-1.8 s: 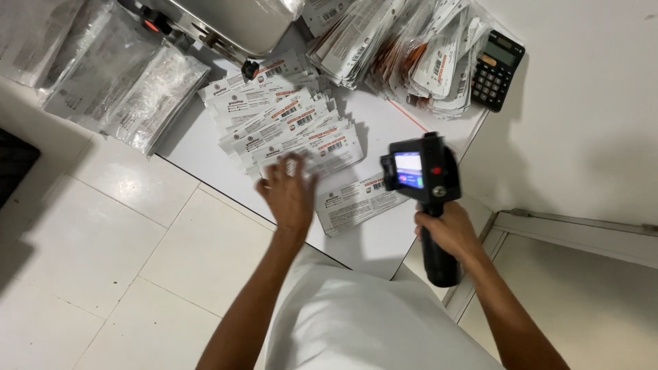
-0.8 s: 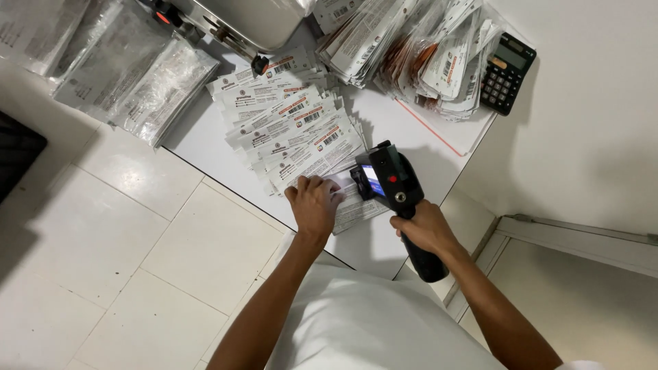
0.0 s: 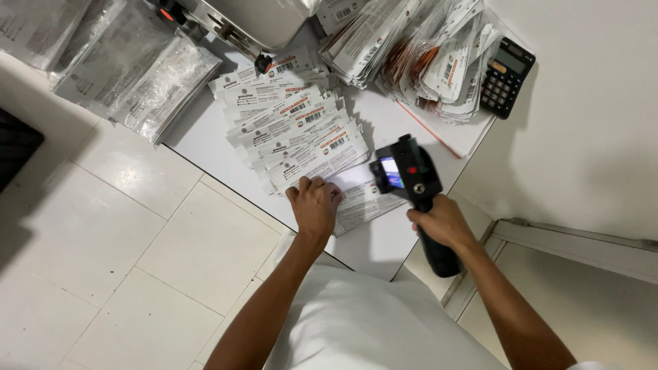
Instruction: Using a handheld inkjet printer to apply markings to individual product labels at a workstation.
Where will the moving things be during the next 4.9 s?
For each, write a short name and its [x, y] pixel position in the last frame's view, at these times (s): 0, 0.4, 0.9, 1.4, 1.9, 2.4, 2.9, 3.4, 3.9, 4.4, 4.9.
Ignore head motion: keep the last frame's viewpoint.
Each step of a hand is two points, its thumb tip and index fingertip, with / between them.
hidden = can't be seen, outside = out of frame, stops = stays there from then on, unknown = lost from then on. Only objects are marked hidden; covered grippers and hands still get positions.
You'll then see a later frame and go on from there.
black handheld inkjet printer: [418, 193] [431, 192] [442, 186] [407, 198] [417, 199] [455, 182] [403, 199] [458, 183] [413, 190] [406, 198] [448, 184]
white barcode label: [363, 202] [320, 155] hidden hidden hidden hidden hidden hidden hidden hidden hidden
white barcode label: hidden hidden hidden hidden hidden [366, 203] [366, 203] [356, 175] [324, 155] hidden hidden
white barcode label: hidden hidden hidden hidden hidden hidden hidden hidden hidden [360, 207] [343, 164]
left hand: [340, 197]/[335, 196] [318, 181]/[305, 166] [335, 196]/[332, 194] [341, 198]/[335, 197] [337, 196]/[326, 185] [337, 197]/[333, 196] [341, 203]/[335, 201] [324, 189]/[320, 187] [342, 201]/[336, 201] [343, 205]/[334, 196] [307, 185]/[302, 184]
right hand: [405, 215]/[414, 230] [415, 215]/[422, 226] [425, 208]/[433, 221] [398, 220]/[409, 231] [409, 222]/[420, 232] [433, 199]/[442, 215] [396, 221]/[409, 233] [431, 197]/[443, 215] [408, 212]/[419, 224] [402, 222]/[412, 232] [423, 203]/[434, 219]

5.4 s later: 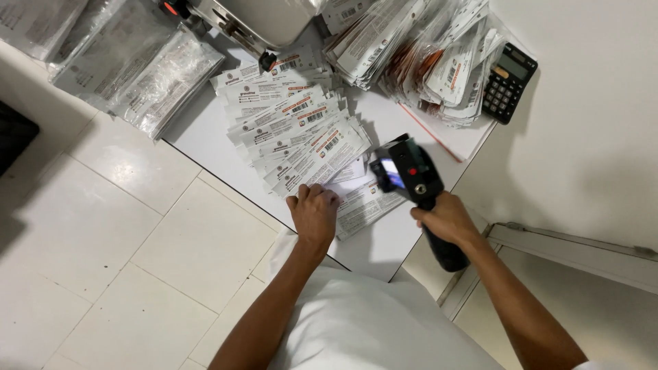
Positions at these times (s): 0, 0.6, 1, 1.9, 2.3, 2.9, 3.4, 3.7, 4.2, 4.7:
black handheld inkjet printer: [417, 191] [402, 203] [450, 187] [436, 193] [455, 192] [406, 198] [458, 185] [470, 203] [474, 228] [408, 224]
white barcode label: hidden [359, 211] [349, 171] [314, 153] hidden hidden hidden hidden hidden hidden
white barcode label: hidden hidden [372, 204] [346, 174] [320, 155] hidden hidden hidden hidden hidden
white barcode label: hidden hidden hidden [371, 203] [371, 203] [371, 203] [371, 203] [311, 129] [296, 115] [296, 115]
white barcode label: hidden hidden hidden hidden hidden [364, 209] [358, 170] [337, 160] [328, 152] [328, 152]
white barcode label: hidden hidden hidden hidden hidden hidden [373, 205] [373, 205] [386, 206] [388, 204]
left hand: [336, 202]/[333, 204] [341, 208]/[334, 204] [312, 188]/[310, 191] [314, 197]/[314, 193] [335, 206]/[338, 199] [346, 210]/[344, 195] [320, 189]/[319, 190] [322, 178]/[320, 166] [361, 230]/[374, 188] [351, 217]/[354, 198]
right hand: [410, 214]/[422, 226] [401, 226]/[411, 237] [427, 204]/[439, 222] [418, 211]/[429, 226] [435, 206]/[442, 223] [398, 218]/[414, 228] [439, 201]/[451, 218] [450, 218]/[458, 240] [446, 246]/[451, 266] [393, 241]/[398, 256]

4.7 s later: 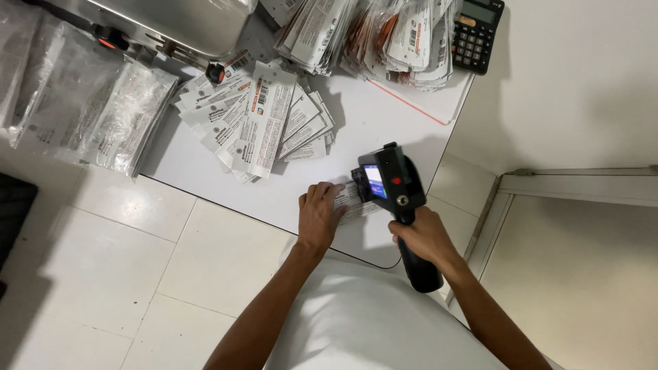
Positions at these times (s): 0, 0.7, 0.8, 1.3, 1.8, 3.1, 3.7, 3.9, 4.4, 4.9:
black handheld inkjet printer: [398, 203] [452, 191] [453, 191] [455, 192] [459, 194] [412, 194] [455, 186] [458, 186] [458, 188] [451, 193]
white barcode label: [355, 201] [355, 201] [355, 201] [369, 193] [344, 168] [316, 156] [316, 156] [316, 156] [316, 156] hidden
white barcode label: hidden hidden hidden hidden [368, 196] [368, 196] [368, 196] [368, 196] [369, 193] [327, 158]
left hand: [343, 209]/[343, 189] [343, 200]/[335, 191] [339, 201]/[334, 197] [339, 202]/[334, 195] [312, 178]/[303, 170] [344, 202]/[338, 192] [365, 198]/[357, 179] [428, 249]/[435, 221] [342, 200]/[332, 187] [299, 165]/[287, 146]
right hand: [387, 224]/[395, 237] [425, 210]/[433, 225] [427, 211]/[434, 228] [431, 213]/[434, 229] [434, 214]/[439, 227] [402, 215]/[412, 229] [435, 203]/[438, 217] [434, 205]/[436, 215] [434, 208]/[433, 217] [431, 212]/[436, 229]

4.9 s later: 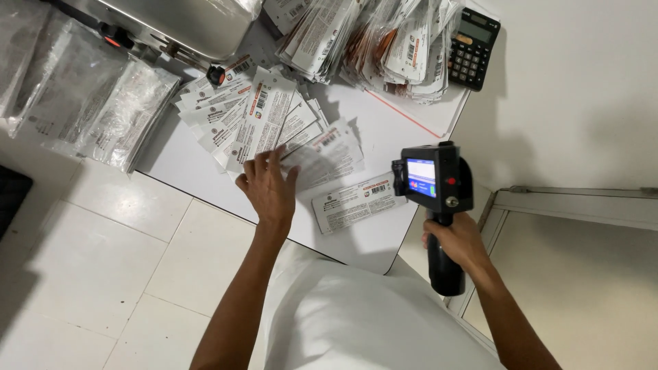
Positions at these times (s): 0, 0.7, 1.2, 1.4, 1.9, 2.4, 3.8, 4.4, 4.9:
black handheld inkjet printer: [440, 203] [435, 196] [400, 202] [429, 193] [392, 206] [435, 194] [428, 197] [422, 188] [388, 198]
white barcode label: [359, 202] [352, 189] [307, 166] [307, 166] hidden hidden hidden hidden hidden
white barcode label: hidden [357, 208] [357, 208] [358, 197] [309, 160] hidden hidden hidden hidden
white barcode label: hidden hidden hidden hidden [348, 207] [337, 167] hidden hidden hidden
white barcode label: hidden hidden hidden hidden hidden hidden [353, 201] [355, 195] [304, 168]
left hand: [293, 170]/[282, 151] [324, 192]/[321, 189] [340, 208]/[328, 196] [331, 202]/[325, 199] [335, 205]/[326, 194] [304, 184]/[303, 181] [290, 171]/[276, 154] [331, 204]/[327, 200] [331, 196]/[326, 195]
right hand: [419, 221]/[424, 238] [416, 213]/[422, 231] [391, 224]/[398, 236] [414, 212]/[421, 227] [380, 227]/[391, 240] [416, 209]/[422, 229] [412, 212]/[419, 234] [406, 205]/[415, 221] [377, 221]/[387, 231]

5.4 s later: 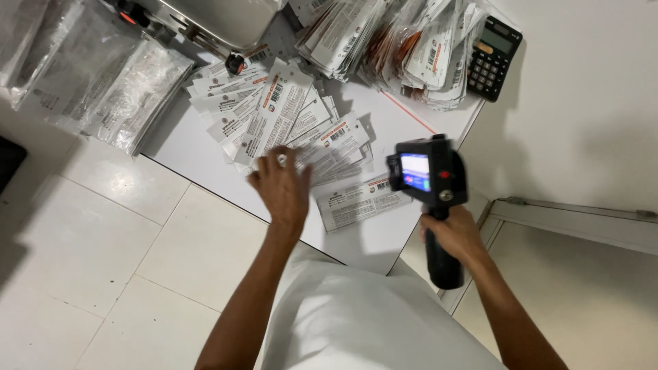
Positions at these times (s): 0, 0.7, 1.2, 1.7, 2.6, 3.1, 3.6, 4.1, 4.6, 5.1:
black handheld inkjet printer: [435, 197] [440, 196] [433, 191] [398, 202] [420, 190] [396, 201] [450, 187] [414, 189] [403, 196] [451, 184]
white barcode label: [361, 199] [330, 154] [318, 156] hidden hidden hidden hidden hidden hidden hidden
white barcode label: hidden hidden hidden hidden hidden [352, 202] [350, 171] [314, 156] hidden hidden
left hand: [308, 169]/[299, 154] [304, 168]/[293, 149] [333, 193]/[331, 193] [334, 196]/[329, 193] [332, 196]/[330, 196] [337, 198]/[329, 195] [316, 180]/[314, 180] [335, 197]/[331, 196] [338, 195]/[329, 188] [336, 197]/[335, 196]
right hand: [415, 214]/[422, 233] [419, 210]/[426, 226] [416, 211]/[425, 224] [386, 223]/[397, 237] [407, 213]/[417, 225] [387, 222]/[396, 233] [426, 200]/[436, 220] [405, 211]/[414, 222] [394, 218]/[405, 231] [430, 201]/[437, 220]

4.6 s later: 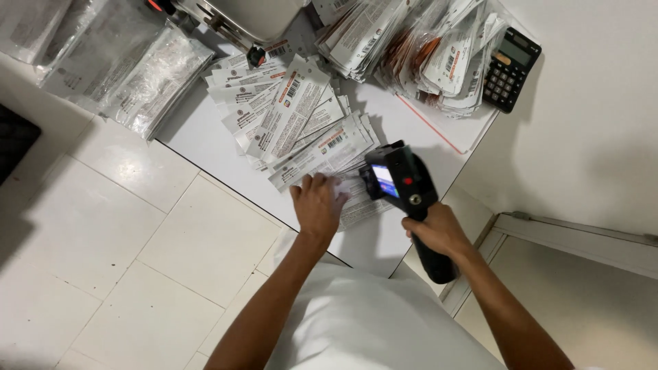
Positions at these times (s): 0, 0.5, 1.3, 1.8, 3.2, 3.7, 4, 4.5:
black handheld inkjet printer: [410, 200] [460, 192] [471, 218] [408, 221] [464, 224] [412, 218] [458, 215] [406, 221]
white barcode label: hidden hidden [387, 208] [387, 208] [369, 174] [330, 164] [330, 164] hidden
white barcode label: hidden hidden hidden hidden [375, 207] [375, 207] [378, 204] [333, 167]
left hand: [345, 195]/[337, 187] [343, 197]/[342, 196] [362, 221]/[371, 192] [351, 202]/[350, 194] [332, 178]/[329, 171] [351, 206]/[351, 195] [346, 201]/[345, 199] [353, 212]/[349, 200]
right hand: [401, 222]/[410, 235] [437, 207]/[443, 226] [442, 236]/[444, 255] [394, 240]/[398, 254] [434, 237]/[434, 252] [397, 235]/[403, 250] [433, 226]/[433, 245] [393, 240]/[400, 253]

